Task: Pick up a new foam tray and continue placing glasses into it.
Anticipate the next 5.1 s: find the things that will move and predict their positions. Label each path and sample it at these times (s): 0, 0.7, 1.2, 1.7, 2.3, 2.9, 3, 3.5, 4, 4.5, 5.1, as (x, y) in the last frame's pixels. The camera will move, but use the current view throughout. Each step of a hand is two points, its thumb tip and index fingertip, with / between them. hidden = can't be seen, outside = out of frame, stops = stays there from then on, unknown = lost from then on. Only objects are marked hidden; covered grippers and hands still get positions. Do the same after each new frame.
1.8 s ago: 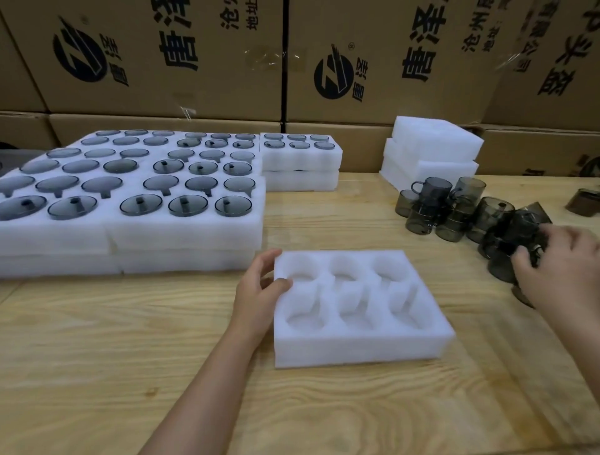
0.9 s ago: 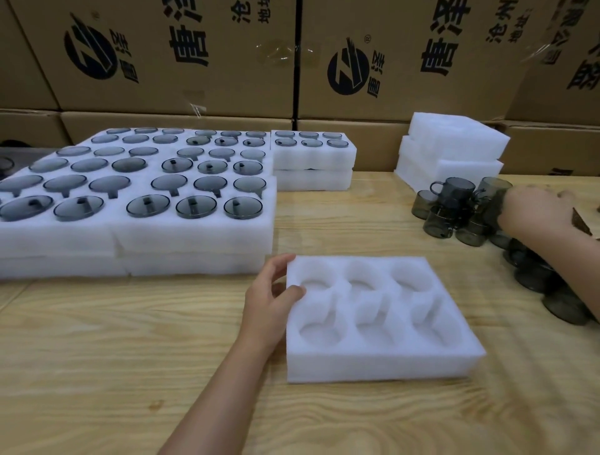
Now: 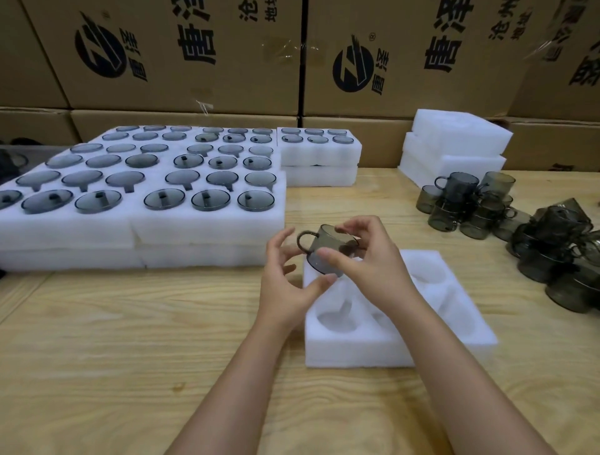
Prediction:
smoky glass cup: (330, 250) (337, 260) (336, 260) (338, 263) (340, 262) stops
smoky glass cup: (460, 188) (460, 188) (460, 188) (460, 188) (460, 188) (460, 188) (460, 188) (451, 183) (397, 236) (382, 257) (368, 265)
left hand: (337, 277)/(302, 232) (320, 259)/(324, 242) (318, 269)/(319, 244) (315, 252)/(325, 240) (347, 242)/(340, 225) (327, 274)/(319, 244) (326, 274)/(319, 245) (325, 276)/(321, 248) (324, 271)/(323, 249) (320, 270)/(321, 249) (315, 266)/(320, 241)
right hand: (318, 249)/(339, 226) (334, 268)/(318, 233) (350, 272)/(313, 261) (337, 233)/(321, 218) (319, 274)/(325, 234) (398, 202)/(391, 207) (440, 192)/(438, 193) (457, 186)/(459, 191) (403, 244)/(408, 249) (384, 270)/(387, 273) (367, 273)/(357, 245)

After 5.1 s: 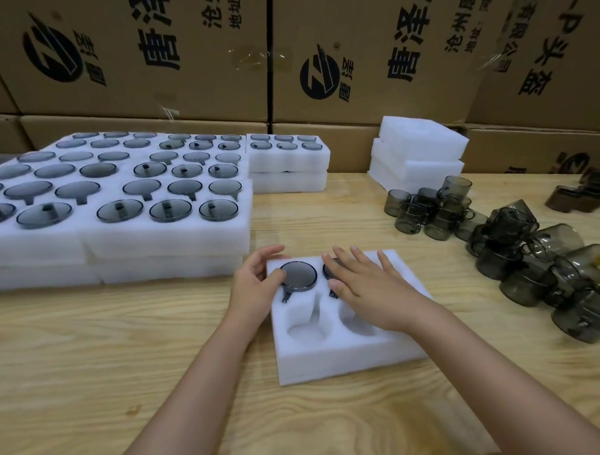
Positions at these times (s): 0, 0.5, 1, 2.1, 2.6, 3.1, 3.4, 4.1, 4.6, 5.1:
white six-slot foam tray: (349, 319) (343, 292) (342, 285) (342, 288) (343, 286) (343, 285) (343, 284) (344, 284) (341, 288) (341, 288)
smoky glass cup: (333, 271) (330, 255) (332, 248) stops
smoky glass cup: (410, 219) (410, 219) (408, 218) (376, 241) (371, 252) stops
smoky glass cup: (456, 189) (456, 189) (456, 189) (456, 189) (456, 189) (456, 189) (450, 186) (432, 185) (289, 261) (293, 252)
left hand: (281, 274)/(285, 248) (286, 271)/(274, 240) (282, 282)/(281, 248) (281, 283)/(281, 249) (282, 283)/(281, 249) (282, 282)/(281, 248) (281, 284)/(279, 248) (282, 282)/(280, 247) (276, 265)/(258, 227) (296, 266)/(281, 247)
right hand: (332, 279)/(323, 252) (315, 261)/(325, 234) (422, 215)/(428, 216) (372, 234)/(361, 220) (364, 256)/(349, 236) (429, 211)/(436, 201) (453, 193)/(460, 179) (440, 183)/(440, 184) (304, 251)/(297, 247) (307, 271)/(301, 231)

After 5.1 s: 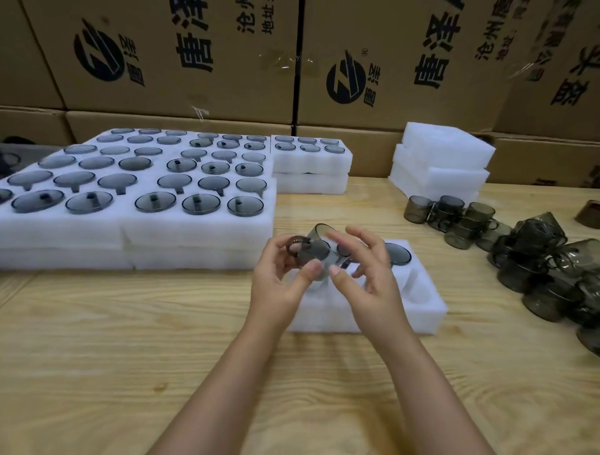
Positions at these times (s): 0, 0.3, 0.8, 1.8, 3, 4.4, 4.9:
white six-slot foam tray: (361, 289) (361, 289) (361, 289) (361, 289) (357, 268) stops
smoky glass cup: (317, 249) (323, 266) (321, 269) hidden (309, 263) stops
smoky glass cup: (460, 235) (460, 235) (460, 235) (460, 235) (428, 250) (363, 262) (358, 264)
left hand: (318, 263)/(305, 244) (305, 251)/(298, 227) (303, 254)/(316, 241) (344, 253)/(326, 229) (316, 253)/(309, 247) (339, 260)/(338, 255) (382, 246)/(360, 227)
right hand: (329, 268)/(326, 230) (310, 281)/(335, 232) (295, 281)/(334, 243) (308, 276)/(318, 232) (430, 244)/(433, 247) (361, 251)/(372, 233) (347, 259)/(367, 227)

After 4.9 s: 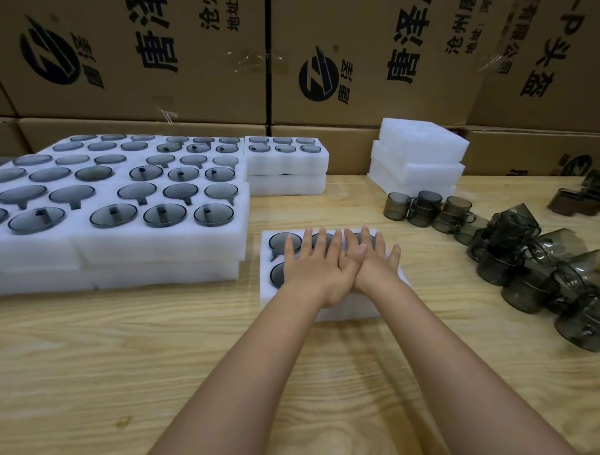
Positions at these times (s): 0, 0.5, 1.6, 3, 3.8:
smoky glass cup: (397, 206) (397, 206) (395, 234) hidden (380, 275)
left hand: (359, 249)/(338, 230) (340, 280)/(318, 267) (340, 286)/(320, 290) (414, 281)/(373, 244) (261, 308)/(253, 299)
right hand: (326, 262)/(346, 228) (390, 220)/(388, 218) (397, 232)/(407, 226) (374, 242)/(369, 247) (323, 315)/(317, 274)

